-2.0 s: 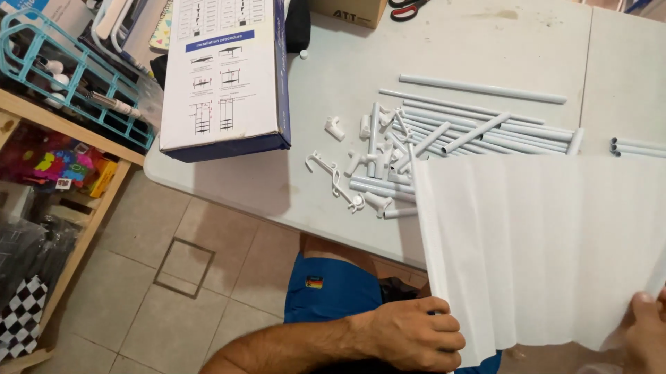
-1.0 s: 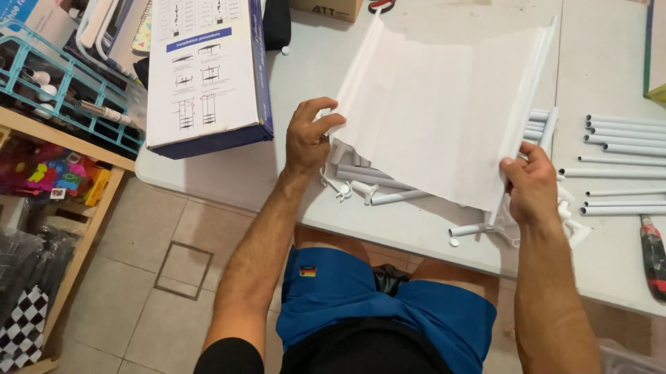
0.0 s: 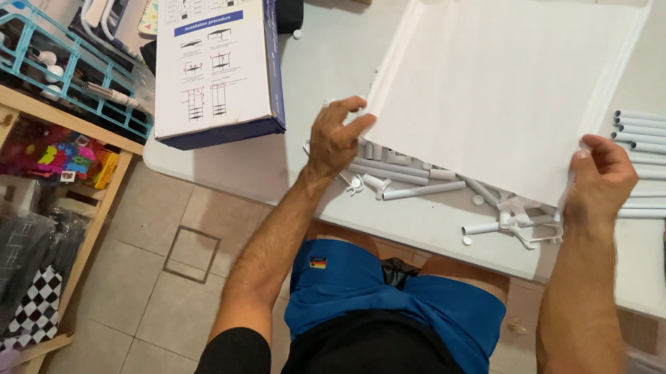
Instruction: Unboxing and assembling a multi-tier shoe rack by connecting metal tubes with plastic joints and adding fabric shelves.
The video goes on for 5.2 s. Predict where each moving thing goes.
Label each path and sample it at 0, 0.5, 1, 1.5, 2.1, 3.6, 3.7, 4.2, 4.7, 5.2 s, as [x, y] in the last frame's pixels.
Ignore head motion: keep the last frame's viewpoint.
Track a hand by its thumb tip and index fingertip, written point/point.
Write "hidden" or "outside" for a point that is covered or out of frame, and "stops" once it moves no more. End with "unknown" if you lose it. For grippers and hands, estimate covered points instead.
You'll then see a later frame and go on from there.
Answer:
white fabric shelf with side rods: [499, 88] [494, 135] [481, 124] [481, 124] [481, 124] [473, 136] [470, 138] [471, 142] [473, 146] [473, 149]
white plastic corner connector: [376, 185] [382, 184] [373, 172] [356, 172] [357, 169] [351, 186] [352, 185] [359, 189] [366, 187] [366, 185]
left hand: [358, 121]/[371, 120] [370, 187]/[385, 171] [372, 179]/[371, 158] [356, 180]/[356, 163] [354, 178]/[355, 160] [351, 193]/[351, 171] [352, 194]/[352, 173] [356, 195]/[358, 180] [361, 189]/[367, 180] [368, 191]/[362, 161]
right hand: [582, 156]/[585, 141] [567, 183]/[574, 169] [549, 207]/[559, 197] [490, 220]/[499, 209] [429, 220]/[430, 203] [374, 169]/[371, 160] [373, 171]/[368, 159] [366, 172]/[362, 163] [373, 166]/[366, 161] [380, 172]/[373, 168]

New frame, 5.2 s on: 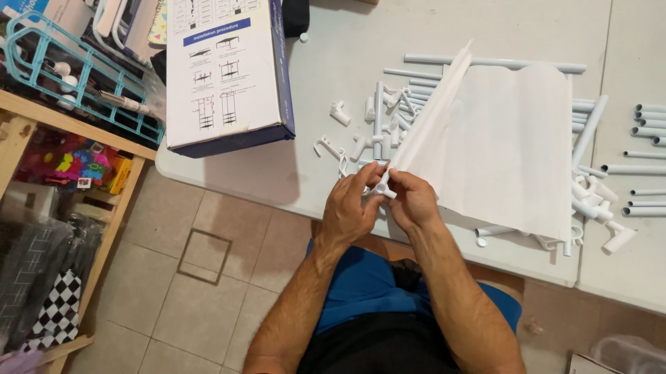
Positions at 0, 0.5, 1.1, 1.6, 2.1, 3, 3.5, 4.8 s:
white fabric shelf with side rods: [491, 148] [494, 148] [495, 144] [486, 146] [525, 153] [526, 160] [513, 162] [500, 162]
white plastic corner connector: [382, 188] [381, 185] [368, 177] [361, 145] [390, 149] [388, 157] [394, 151] [382, 154]
left hand: [384, 194]/[378, 163] [383, 193]/[382, 170] [364, 186]/[370, 164] [358, 152]/[356, 130] [382, 149]/[389, 136] [389, 170]/[396, 152] [397, 159]/[390, 133] [380, 158]/[380, 138]
right hand: [394, 172]/[388, 169] [393, 167]/[379, 167] [419, 135]/[408, 116] [424, 111]/[420, 108] [497, 111]/[488, 110] [491, 113]/[483, 112] [469, 108]/[462, 111] [443, 112]/[437, 109]

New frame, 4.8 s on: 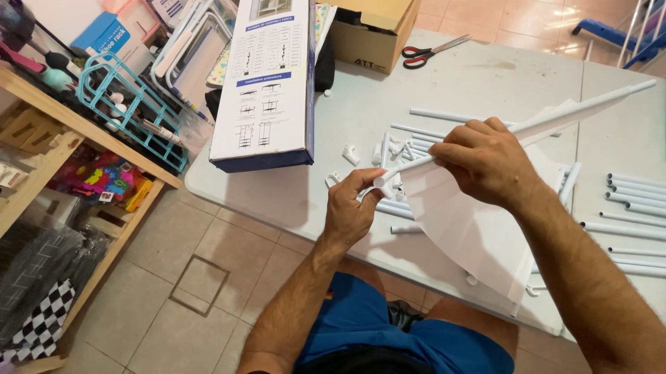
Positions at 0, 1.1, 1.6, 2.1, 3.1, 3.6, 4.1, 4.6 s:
white fabric shelf with side rods: [484, 203] [479, 209] [471, 217] [456, 220] [460, 217] [471, 212] [471, 222] [460, 223]
white plastic corner connector: [384, 184] [379, 191] [361, 189] [358, 189] [358, 173] [370, 175] [374, 177] [359, 178]
left hand: [382, 187]/[383, 170] [378, 201]/[394, 175] [383, 179]/[380, 179] [376, 182]/[376, 179] [380, 169]/[383, 161] [391, 168]/[389, 160] [400, 171]/[397, 161] [381, 179]/[372, 169]
right hand: [435, 155]/[430, 152] [422, 168]/[424, 168] [429, 170]/[438, 162] [502, 155]/[518, 139] [547, 149]/[549, 136] [586, 109]/[602, 103] [485, 147]/[498, 121] [428, 164]/[428, 163]

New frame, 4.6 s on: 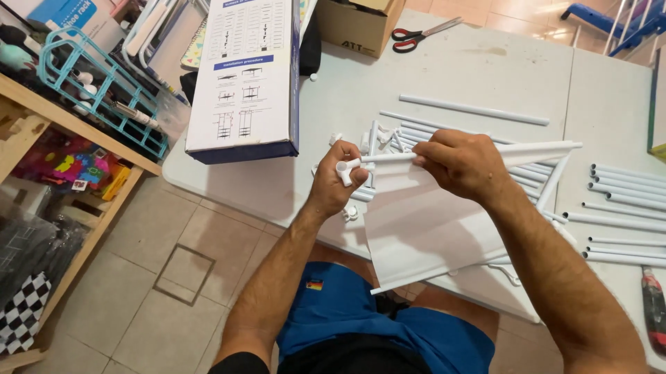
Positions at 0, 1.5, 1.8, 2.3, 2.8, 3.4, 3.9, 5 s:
white fabric shelf with side rods: [447, 216] [458, 211] [458, 209] [461, 210] [466, 205] [462, 203] [451, 201] [405, 178]
white plastic corner connector: [346, 169] [362, 180] [368, 179] [376, 179] [369, 177] [362, 175] [363, 177] [302, 193]
left hand: [368, 171]/[359, 159] [374, 190]/[385, 172] [364, 165]/[362, 192] [373, 163]/[367, 191] [373, 165]/[363, 194] [359, 163]/[366, 186] [361, 167]/[369, 183] [301, 175]/[305, 183]
right hand: [417, 155]/[417, 153] [424, 162]/[435, 158] [419, 162]/[431, 159] [421, 160]/[439, 162] [420, 161]/[441, 164] [445, 146]/[450, 137] [422, 158]/[433, 150] [401, 293]/[394, 280]

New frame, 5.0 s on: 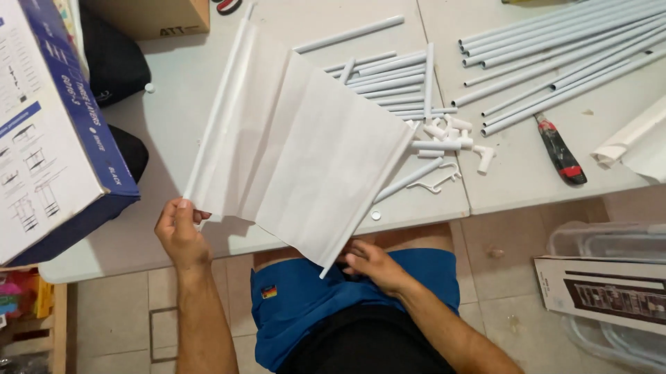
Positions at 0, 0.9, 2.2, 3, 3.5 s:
white fabric shelf with side rods: [297, 145] [259, 109] [261, 127] [269, 127] [253, 129]
white plastic corner connector: hidden [351, 186] [353, 205] [377, 199] [354, 187]
left hand: [184, 202]/[195, 205] [182, 197]/[189, 199] [330, 175]/[340, 162] [209, 215]/[192, 220] [196, 216]/[185, 216]
right hand: [347, 255]/[340, 244] [360, 131]/[357, 126] [360, 209]/[358, 201] [366, 207]/[368, 188] [333, 189]/[347, 179]

